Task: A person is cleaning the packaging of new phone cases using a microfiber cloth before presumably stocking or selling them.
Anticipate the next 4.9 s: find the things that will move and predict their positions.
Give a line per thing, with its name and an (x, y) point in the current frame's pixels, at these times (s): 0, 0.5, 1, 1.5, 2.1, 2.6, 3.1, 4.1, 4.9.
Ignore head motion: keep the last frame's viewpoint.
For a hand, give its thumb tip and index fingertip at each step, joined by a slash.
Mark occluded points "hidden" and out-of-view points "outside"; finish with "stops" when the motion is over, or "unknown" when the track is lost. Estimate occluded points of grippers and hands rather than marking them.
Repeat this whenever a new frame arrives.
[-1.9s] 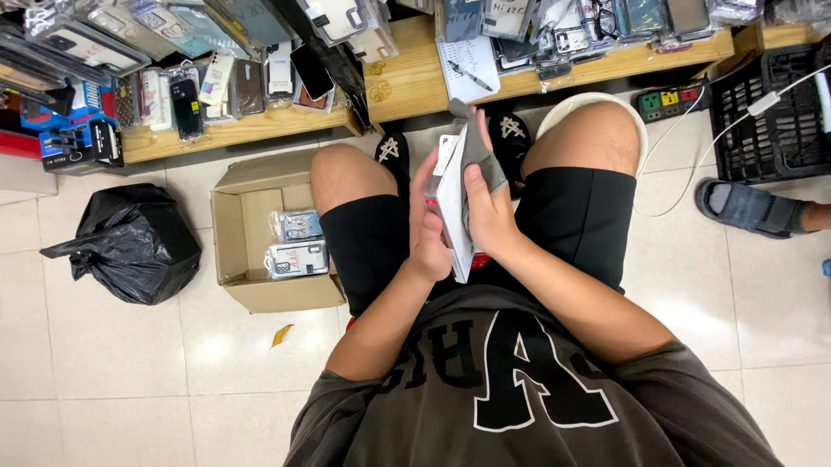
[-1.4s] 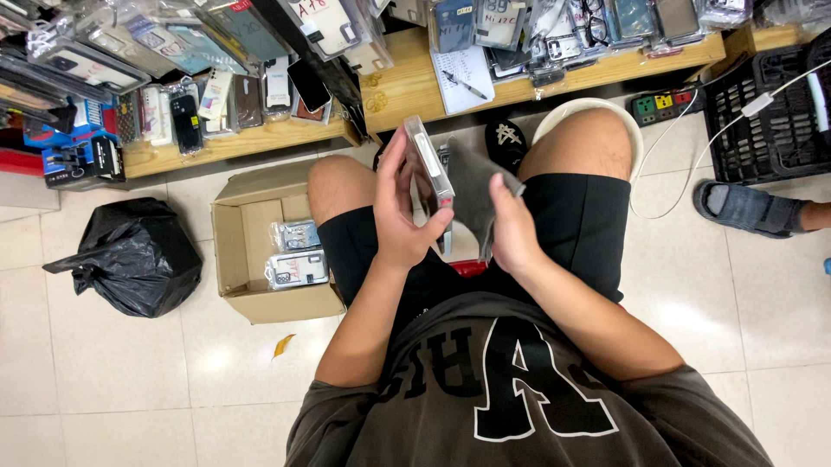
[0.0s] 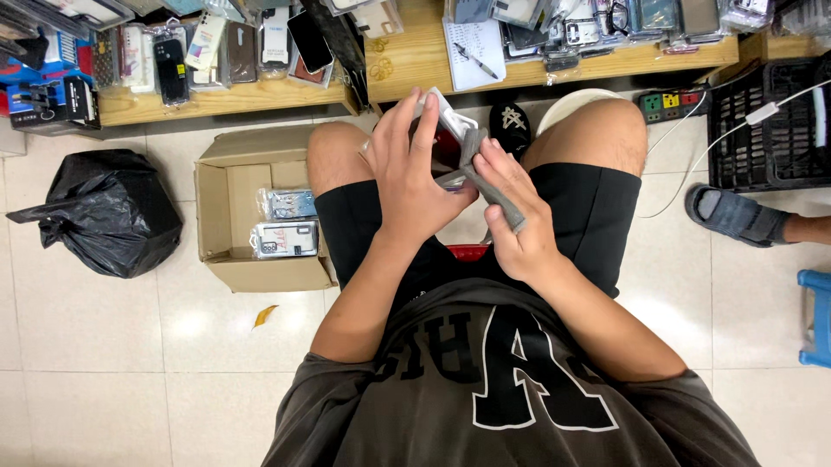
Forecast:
black phone case in clear and white box: (448, 136) (438, 133) (478, 188) (456, 206) (414, 166) (417, 178) (428, 183) (425, 150) (403, 137)
gray microfiber cloth: (491, 185) (509, 207) (508, 157) (527, 157) (447, 230) (518, 187) (464, 219) (444, 228) (496, 210)
left hand: (469, 163)/(427, 98) (463, 172)/(405, 90) (496, 230)/(459, 136) (430, 191)/(436, 115) (367, 132)/(404, 100) (361, 133)/(414, 105) (386, 149)/(417, 122) (381, 133)/(432, 122) (365, 111)/(401, 129)
right hand: (495, 208)/(479, 159) (538, 207)/(509, 181) (546, 169)/(499, 115) (543, 149)/(532, 107) (429, 283)/(403, 243) (567, 188)/(528, 168) (501, 275)/(450, 213) (469, 290)/(431, 225) (512, 237)/(484, 186)

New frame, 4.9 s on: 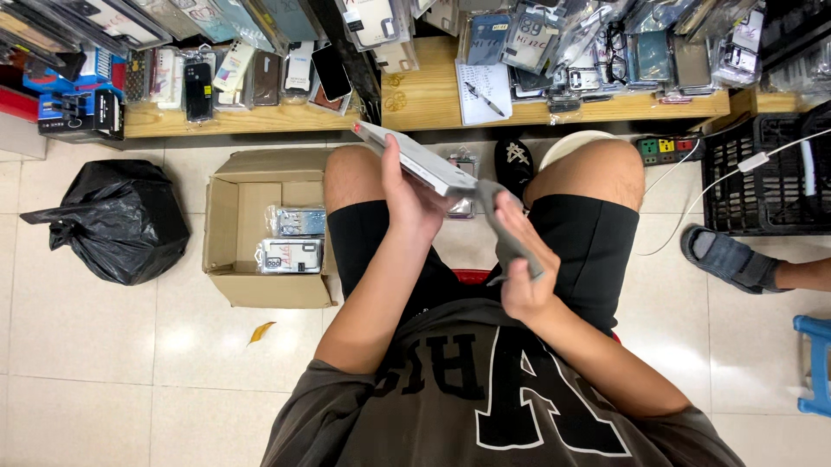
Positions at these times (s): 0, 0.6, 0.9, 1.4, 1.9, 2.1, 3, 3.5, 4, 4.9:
black phone case in clear and white box: (418, 161) (418, 163) (439, 167) (444, 167) (461, 171) (465, 186) (460, 131) (437, 128) (438, 110) (437, 93)
gray microfiber cloth: (504, 231) (499, 228) (510, 227) (491, 253) (466, 219) (466, 200) (546, 82) (583, 61) (577, 56) (563, 47)
left hand: (386, 134)/(415, 154) (382, 131)/(407, 154) (465, 154)/(375, 145) (393, 150)/(433, 118) (409, 150)/(471, 138) (420, 159)/(485, 154) (439, 102)/(464, 109) (426, 108)/(418, 114) (429, 102)/(413, 90) (456, 165)/(435, 166)
right hand: (519, 256)/(493, 208) (509, 233)/(490, 205) (508, 221)/(503, 193) (505, 207)/(500, 196) (442, 276)/(429, 224) (441, 254)/(425, 202) (593, 42)/(565, 60) (642, 27)/(607, 29) (633, 21)/(600, 25) (615, 10)/(587, 14)

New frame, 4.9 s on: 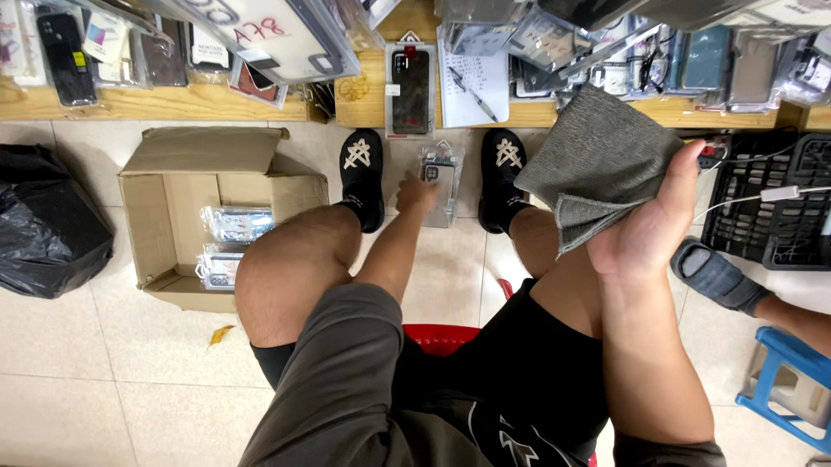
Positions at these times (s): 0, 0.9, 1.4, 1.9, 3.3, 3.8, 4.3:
gray microfiber cloth: (600, 162) (569, 173) (575, 168) (613, 158) (499, 232) (463, 270) (463, 259)
clear phone case in plastic bag: (440, 184) (440, 184) (437, 180) (462, 168) (431, 152) (412, 129) (468, 149)
left hand: (435, 178)/(409, 172) (460, 211)/(430, 175) (451, 214)/(428, 174) (490, 211)/(446, 154) (435, 228)/(424, 196) (397, 203)/(384, 146) (427, 269)/(463, 217)
right hand: (699, 148)/(648, 108) (671, 147)/(612, 120) (678, 138)/(615, 112) (708, 153)/(656, 119) (478, 204)/(484, 222) (448, 324)/(433, 253) (430, 306)/(429, 228)

